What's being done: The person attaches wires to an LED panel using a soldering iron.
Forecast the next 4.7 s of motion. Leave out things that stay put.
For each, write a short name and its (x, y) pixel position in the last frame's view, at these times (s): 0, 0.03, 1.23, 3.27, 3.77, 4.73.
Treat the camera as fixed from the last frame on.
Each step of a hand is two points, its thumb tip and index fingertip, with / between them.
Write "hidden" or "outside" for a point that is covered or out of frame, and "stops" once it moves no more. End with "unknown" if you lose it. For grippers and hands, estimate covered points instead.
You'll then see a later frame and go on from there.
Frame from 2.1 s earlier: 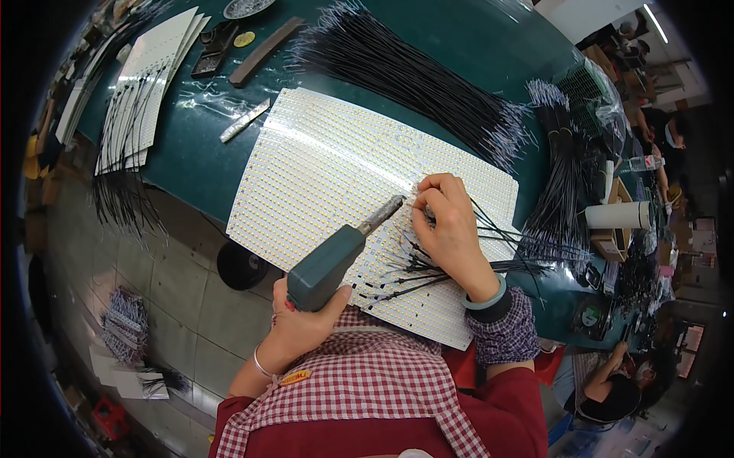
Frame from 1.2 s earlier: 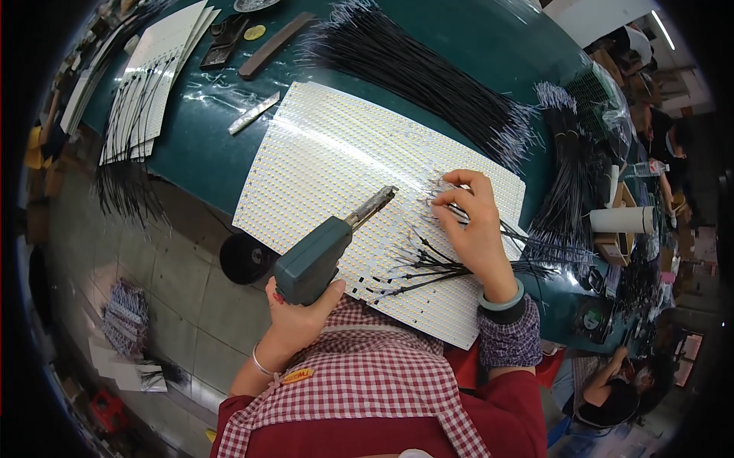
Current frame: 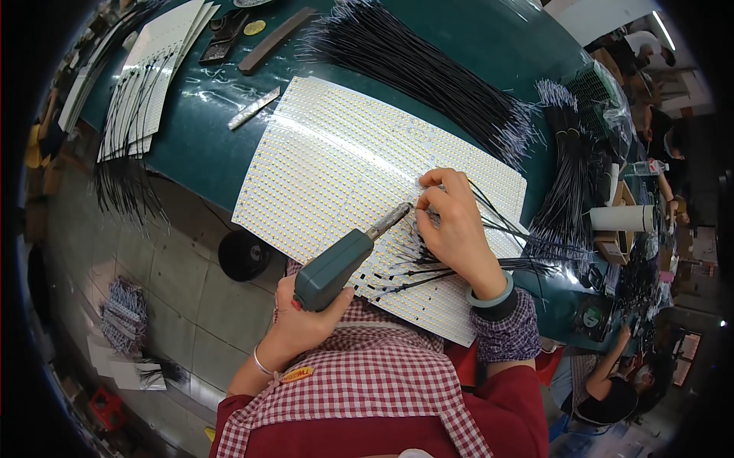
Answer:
green soldering gun: (336, 266) (336, 266) (312, 262) (321, 278) (315, 276) (312, 278)
left hand: (352, 293)/(341, 279) (351, 293)/(340, 280) (335, 291)/(328, 273) (342, 302)/(335, 290) (338, 301)/(330, 286) (334, 303)/(327, 289)
right hand: (425, 209)/(429, 206) (425, 209)/(428, 206) (424, 225)/(429, 221) (422, 224)/(426, 221) (425, 217)/(430, 215) (422, 231)/(425, 228)

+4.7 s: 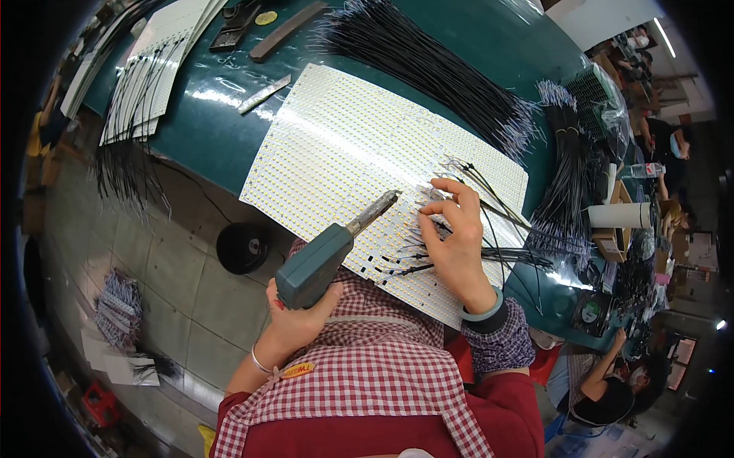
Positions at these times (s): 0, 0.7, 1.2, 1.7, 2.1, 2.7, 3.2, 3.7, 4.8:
green soldering gun: (318, 262) (319, 264) (327, 275) (316, 283) (305, 279) (302, 278) (313, 288) (319, 293) (296, 287)
left hand: (340, 288)/(332, 273) (342, 288)/(335, 277) (343, 296)/(336, 286) (338, 302)/(333, 292) (334, 301)/(328, 291) (330, 299)/(325, 293) (334, 309)/(329, 302) (336, 311)/(330, 302) (321, 308)/(316, 298)
right hand: (427, 218)/(431, 214) (425, 218)/(431, 215) (423, 216)/(429, 215) (422, 217)/(428, 215) (423, 216)/(428, 214) (427, 225)/(431, 219) (415, 229)/(421, 225) (416, 227)/(420, 224) (425, 226)/(430, 222)

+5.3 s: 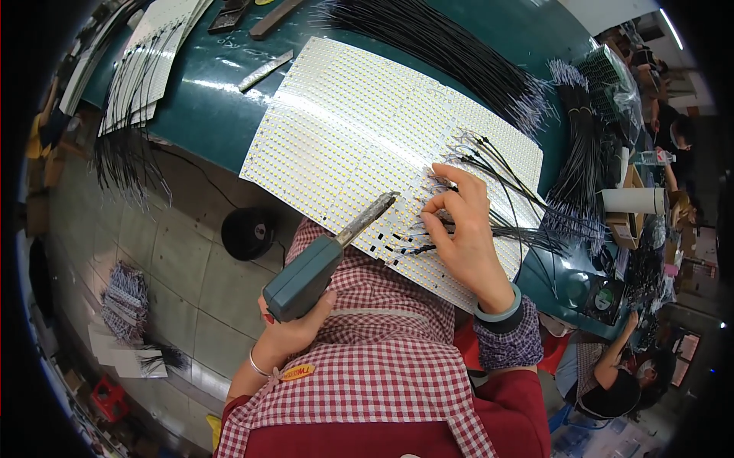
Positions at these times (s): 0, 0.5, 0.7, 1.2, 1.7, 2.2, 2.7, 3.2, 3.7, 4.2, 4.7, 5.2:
green soldering gun: (306, 275) (331, 259) (333, 260) (310, 252) (301, 256) (284, 253) (288, 255) (286, 216) (333, 199) (315, 198) (270, 211) (284, 201)
left hand: (332, 295)/(326, 284) (344, 289)/(336, 278) (350, 288)/(338, 274) (334, 280)/(323, 262) (332, 284)/(322, 260) (315, 275)/(305, 254) (320, 279)/(312, 255) (324, 237)/(315, 215) (352, 221)/(336, 201) (339, 227)/(324, 206) (315, 230)/(299, 198) (324, 223)/(307, 190)
right hand: (431, 218)/(436, 212) (436, 212)/(440, 208) (437, 215)/(441, 210) (424, 204)/(429, 197) (424, 208)/(429, 203) (416, 207)/(426, 202) (423, 208)/(431, 204) (434, 199)/(438, 193) (451, 166)/(450, 162) (460, 180)/(457, 171) (562, 138)/(584, 129) (578, 132)/(587, 129)

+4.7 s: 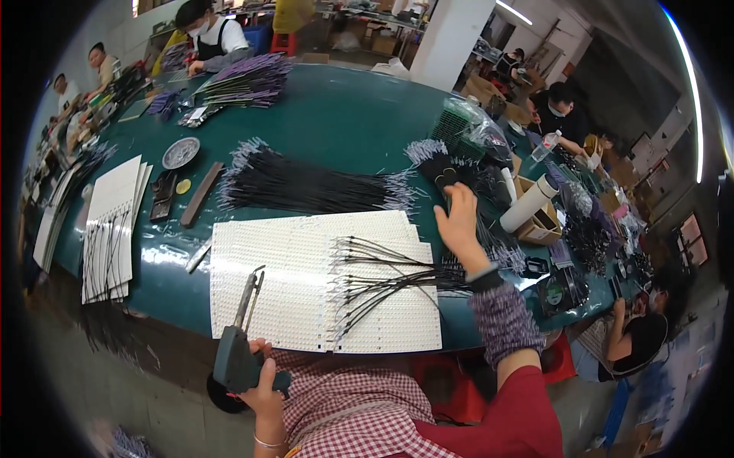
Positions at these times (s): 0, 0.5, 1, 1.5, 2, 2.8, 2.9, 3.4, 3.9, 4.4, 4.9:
green soldering gun: (235, 356) (243, 348) (237, 344) (231, 343) (227, 346) (247, 334) (250, 334) (263, 327) (267, 325) (243, 328) (238, 333)
left hand: (270, 362)/(252, 343) (276, 356)/(256, 337) (269, 354)/(251, 333) (262, 351)/(246, 332) (264, 347)/(244, 331) (281, 340)/(261, 324) (283, 340)/(263, 324) (291, 337)/(274, 322) (290, 334)/(280, 323) (275, 339)/(251, 320) (269, 342)/(246, 323)
right hand: (434, 209)/(447, 189) (456, 189)/(465, 180) (456, 190)/(465, 176) (423, 206)/(427, 186) (416, 192)/(416, 187) (426, 205)/(431, 183) (427, 206)/(432, 184) (432, 208)/(444, 180) (426, 200)/(443, 177) (450, 198)/(471, 200) (447, 200)/(463, 199)

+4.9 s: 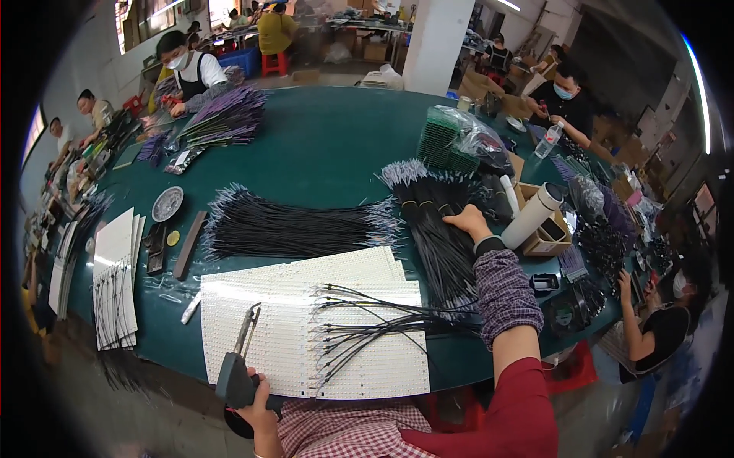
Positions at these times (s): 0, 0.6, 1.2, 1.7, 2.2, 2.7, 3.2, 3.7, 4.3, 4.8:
green soldering gun: (235, 377) (236, 368) (226, 390) outside outside (163, 456) (159, 448) (161, 447) (161, 436) (169, 439)
banded bundle of black wires: (460, 223) (485, 219) (660, 179) (122, 30) (129, 97) (125, 125) (124, 132) (133, 124) (128, 132) hidden
left hand: (265, 384)/(243, 368) (266, 376)/(245, 362) (257, 393)/(234, 382) (213, 456)/(189, 451) outside (172, 443)/(166, 443) (170, 439)/(162, 440) (172, 437)/(164, 438) (171, 427)/(164, 429) (179, 428)/(168, 428)
right hand: (444, 219)/(463, 214) (464, 206)/(481, 201) (646, 129)/(643, 128) outside (139, 90)/(152, 91) (137, 113)/(155, 106) (141, 123)/(157, 114) (151, 112)/(164, 108) (158, 109)/(159, 104) (167, 235)/(162, 244)

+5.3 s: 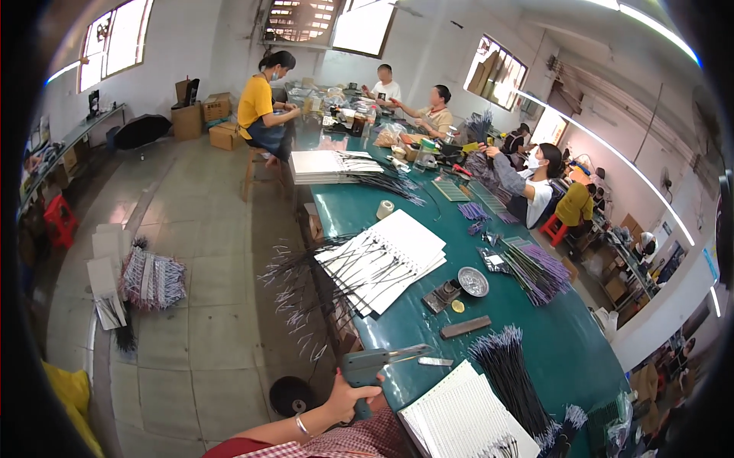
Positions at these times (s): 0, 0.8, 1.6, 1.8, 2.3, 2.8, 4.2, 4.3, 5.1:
green soldering gun: (365, 366) (426, 410) (426, 431) (434, 433) (432, 425) (413, 426) (411, 428) (414, 433) (404, 437)
left hand: (378, 388)/(376, 369) (427, 436)/(436, 415) (429, 455)/(437, 442) (434, 454)/(444, 442) (433, 446)/(442, 437) (418, 451)/(424, 440) (413, 455)/(419, 439) outside/(423, 440) outside/(414, 442)
right hand: outside outside outside outside outside outside outside/(501, 455) outside/(492, 454) outside

